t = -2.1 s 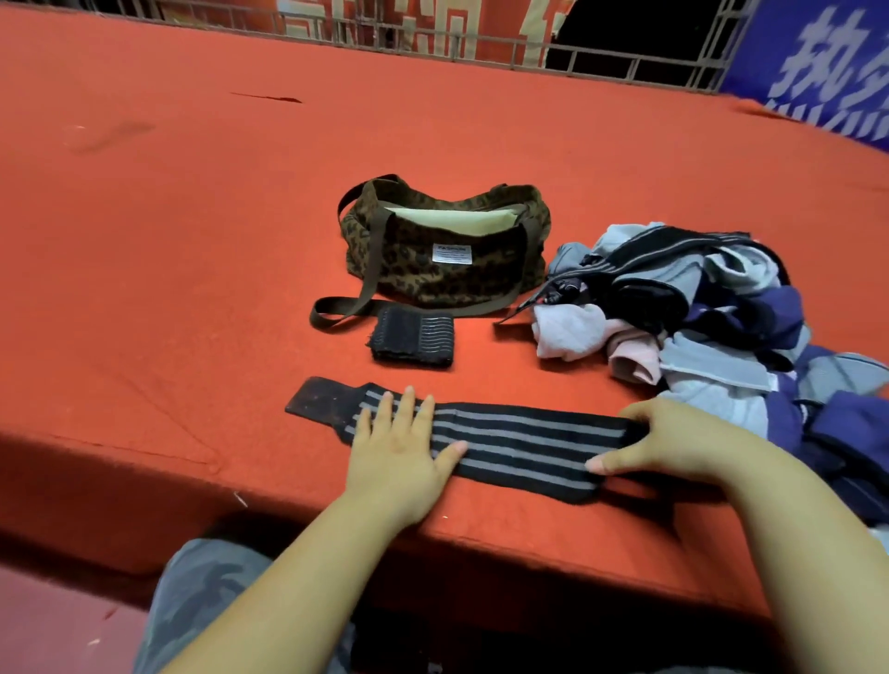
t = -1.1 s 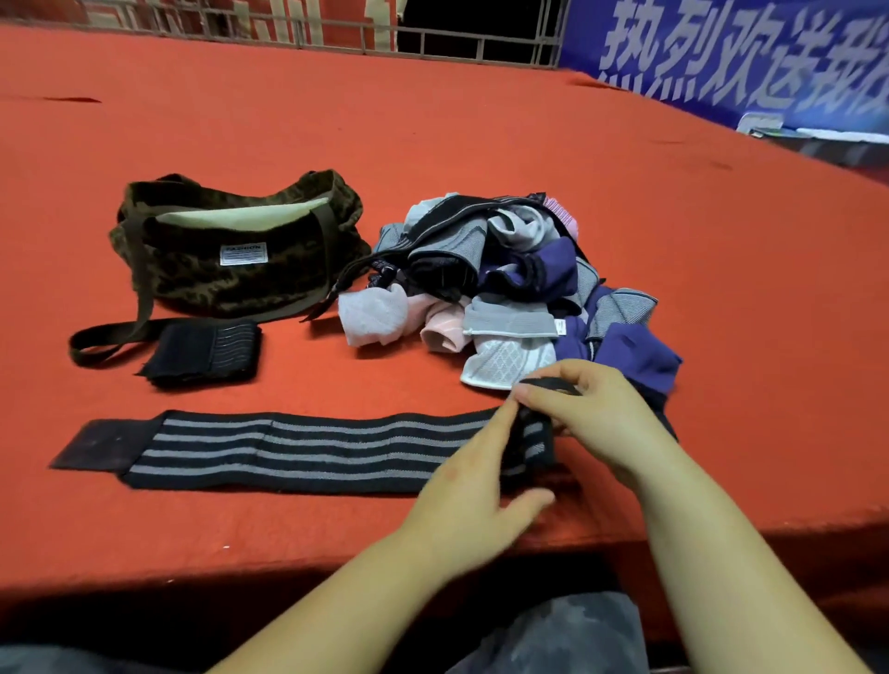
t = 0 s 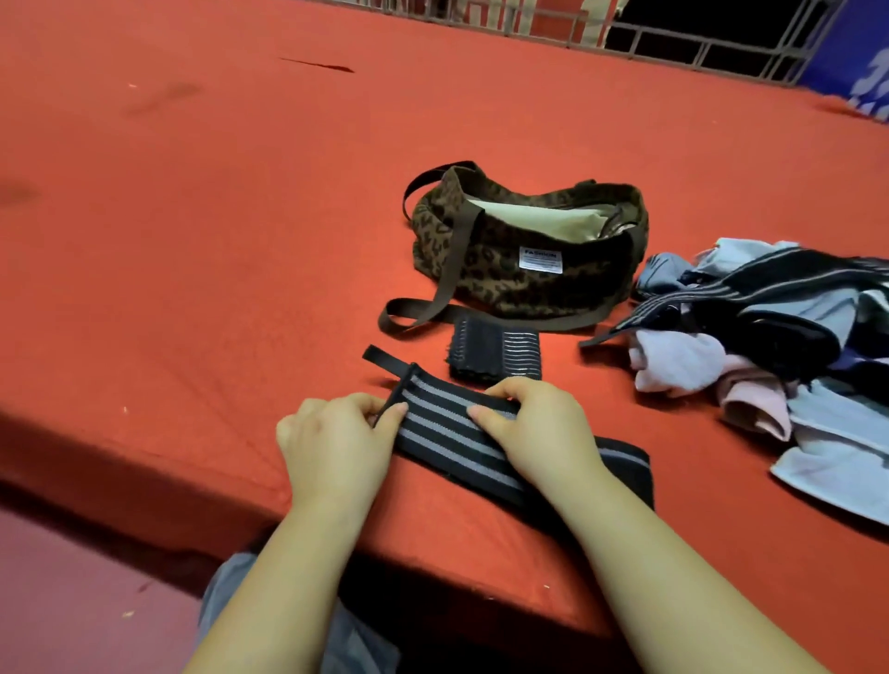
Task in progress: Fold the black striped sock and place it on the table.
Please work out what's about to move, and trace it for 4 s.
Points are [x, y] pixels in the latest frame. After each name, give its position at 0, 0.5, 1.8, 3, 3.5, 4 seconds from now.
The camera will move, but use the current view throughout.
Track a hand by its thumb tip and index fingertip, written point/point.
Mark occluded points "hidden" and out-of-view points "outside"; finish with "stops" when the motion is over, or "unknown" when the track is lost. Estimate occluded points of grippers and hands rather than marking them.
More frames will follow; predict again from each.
black wrap with gray stripes: [472, 439] [476, 451] [639, 483] [659, 492] [489, 416] [481, 423]
left hand: [400, 386]/[391, 396] [393, 421]/[400, 400] [612, 492]/[601, 461] [611, 475]/[600, 442] [446, 388]/[437, 369] [433, 391]/[428, 354]
right hand: [471, 398]/[480, 386] [520, 443]/[552, 412] [621, 479]/[628, 427] [684, 504]/[698, 481] [512, 424]/[541, 385] [512, 434]/[512, 426]

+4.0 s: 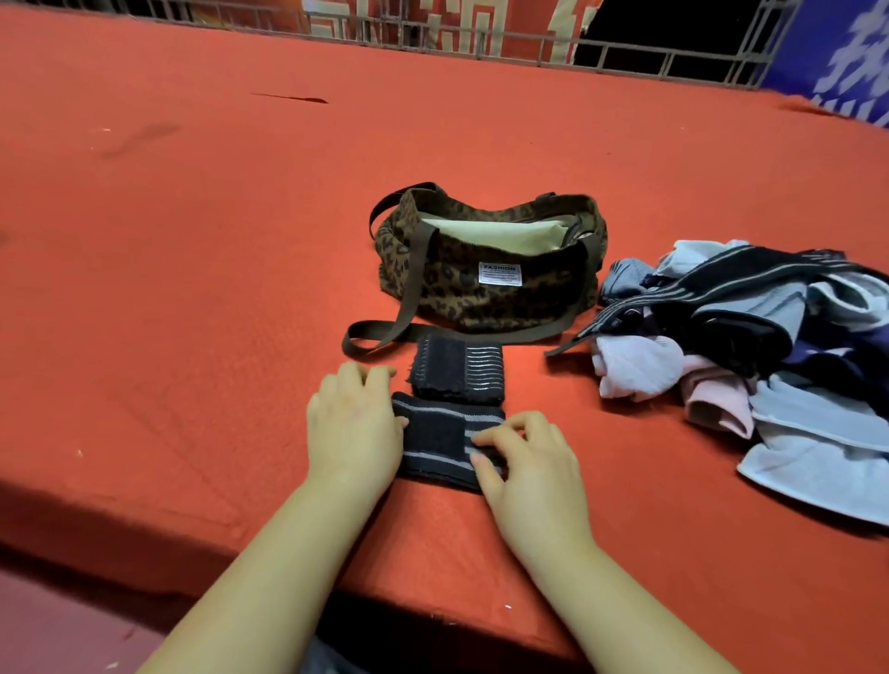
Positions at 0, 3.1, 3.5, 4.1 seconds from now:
black wrap with gray stripes: [736, 271] [749, 262] [664, 177] [722, 236]
pink sock-like sleeve: [639, 366] hidden hidden [656, 384]
left hand: [394, 412]/[388, 375] [564, 306]/[568, 336] [564, 160]/[563, 176] [597, 270]/[626, 304]

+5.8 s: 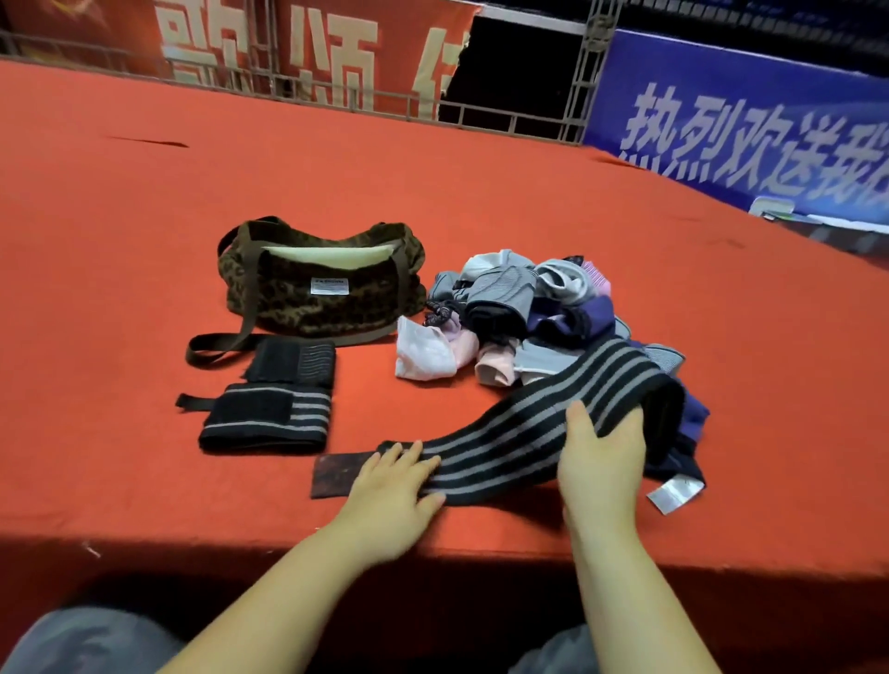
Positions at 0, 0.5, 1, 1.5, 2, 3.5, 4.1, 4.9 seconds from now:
black wrap with gray stripes: [535, 424] [410, 433] [424, 461] [417, 466] [432, 466] [412, 477] [426, 446] [345, 354]
left hand: [446, 475]/[438, 437] [426, 426]/[433, 415] [354, 455]/[351, 470] [336, 463]/[321, 481] [332, 465]/[315, 483] [391, 460]/[361, 479] [392, 453]/[377, 428] [314, 338]/[296, 340]
right hand: [576, 396]/[599, 372] [488, 474]/[451, 422] [514, 484]/[481, 437] [501, 488]/[466, 445] [505, 450]/[534, 423] [415, 478]/[415, 445] [459, 481]/[464, 464] [369, 341]/[379, 343]

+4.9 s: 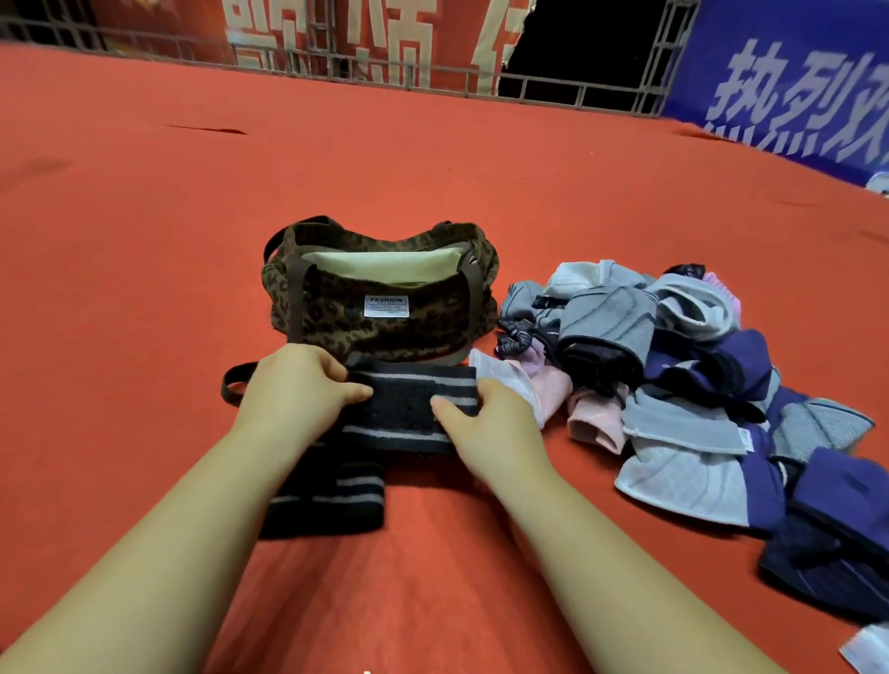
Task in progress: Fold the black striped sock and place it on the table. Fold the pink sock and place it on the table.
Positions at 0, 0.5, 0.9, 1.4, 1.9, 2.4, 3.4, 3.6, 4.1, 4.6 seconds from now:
black wrap with gray stripes: [406, 407] [444, 406] [461, 405] [446, 401] stops
pink sock-like sleeve: [528, 381] [528, 381] [528, 381] [545, 442] [506, 504] [538, 487] [567, 509] stops
left hand: [368, 387]/[346, 389] [416, 386]/[395, 381] [421, 384]/[427, 371] [537, 427]/[534, 397] [520, 484]/[513, 479] [538, 457]/[540, 463] [659, 410]/[650, 361] [640, 371]/[633, 316] [621, 399]/[617, 357] [594, 386]/[608, 367]
right hand: [437, 393]/[448, 391] [472, 395]/[505, 386] [486, 395]/[500, 400] [573, 431]/[578, 428] [510, 510]/[542, 456] [579, 475]/[586, 453] [710, 456]/[717, 428] [687, 404]/[685, 375] [622, 322]/[637, 295] [639, 368]/[656, 325]

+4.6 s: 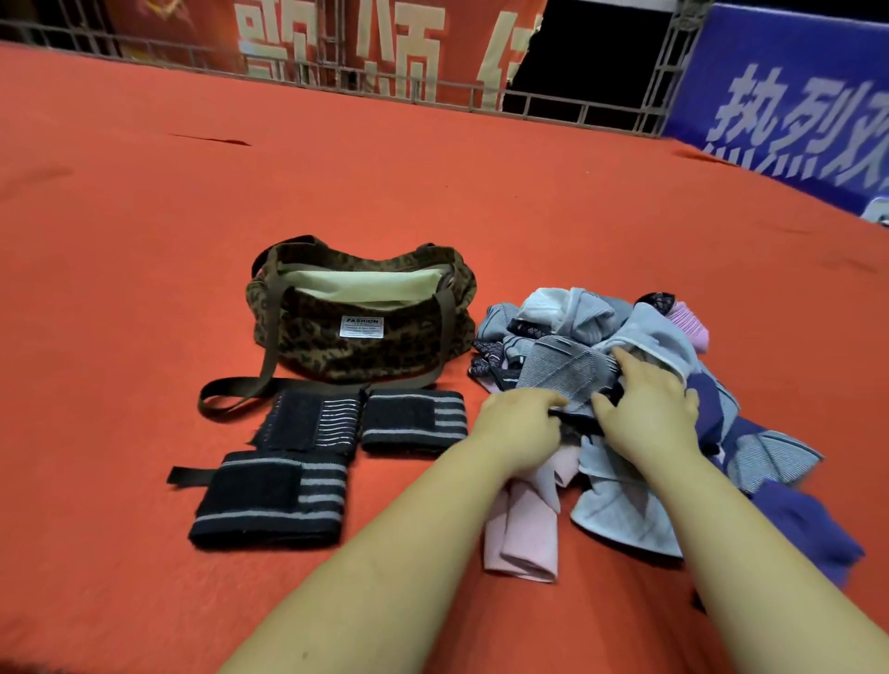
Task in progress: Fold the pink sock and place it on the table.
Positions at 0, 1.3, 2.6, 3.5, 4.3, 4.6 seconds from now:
black wrap with gray stripes: [413, 420] [368, 393] [247, 498] stops
pink sock-like sleeve: [524, 525] [524, 525] [518, 487] [456, 627] outside [427, 634]
left hand: [551, 412]/[568, 393] [348, 378]/[340, 359] [498, 509]/[505, 449] [395, 580]/[399, 595] [298, 647]/[322, 623] [362, 643]/[329, 537]
right hand: [598, 395]/[616, 354] [410, 394]/[420, 383] [504, 524]/[545, 474] [513, 610]/[505, 615] [538, 667]/[528, 666] outside

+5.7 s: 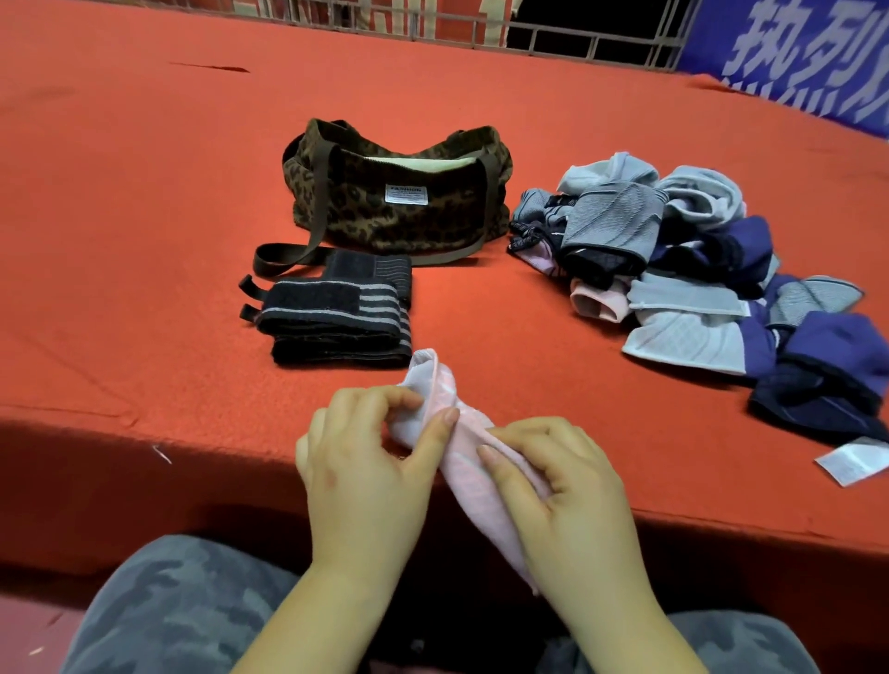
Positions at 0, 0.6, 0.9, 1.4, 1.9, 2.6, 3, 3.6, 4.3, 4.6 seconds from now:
pink sock-like sleeve: [469, 452] [517, 428] [527, 431] [561, 425] [549, 413] [538, 414] [557, 403] [530, 417] [543, 425] [539, 425]
left hand: [449, 412]/[423, 405] [331, 360]/[334, 376] [362, 339]/[374, 345] [426, 349]/[410, 304] [431, 403]/[427, 391] [394, 358]/[392, 351] [426, 316]/[406, 259] [507, 409]/[474, 349] [400, 419]/[390, 367] [403, 405]/[397, 381]
right hand: [489, 452]/[479, 440] [621, 407]/[618, 419] [630, 400]/[625, 418] [638, 360]/[664, 375] [602, 453]/[646, 413] [669, 497]/[648, 468] [686, 346]/[704, 337] [549, 423]/[571, 375] [420, 477]/[446, 379] [448, 450]/[430, 403]

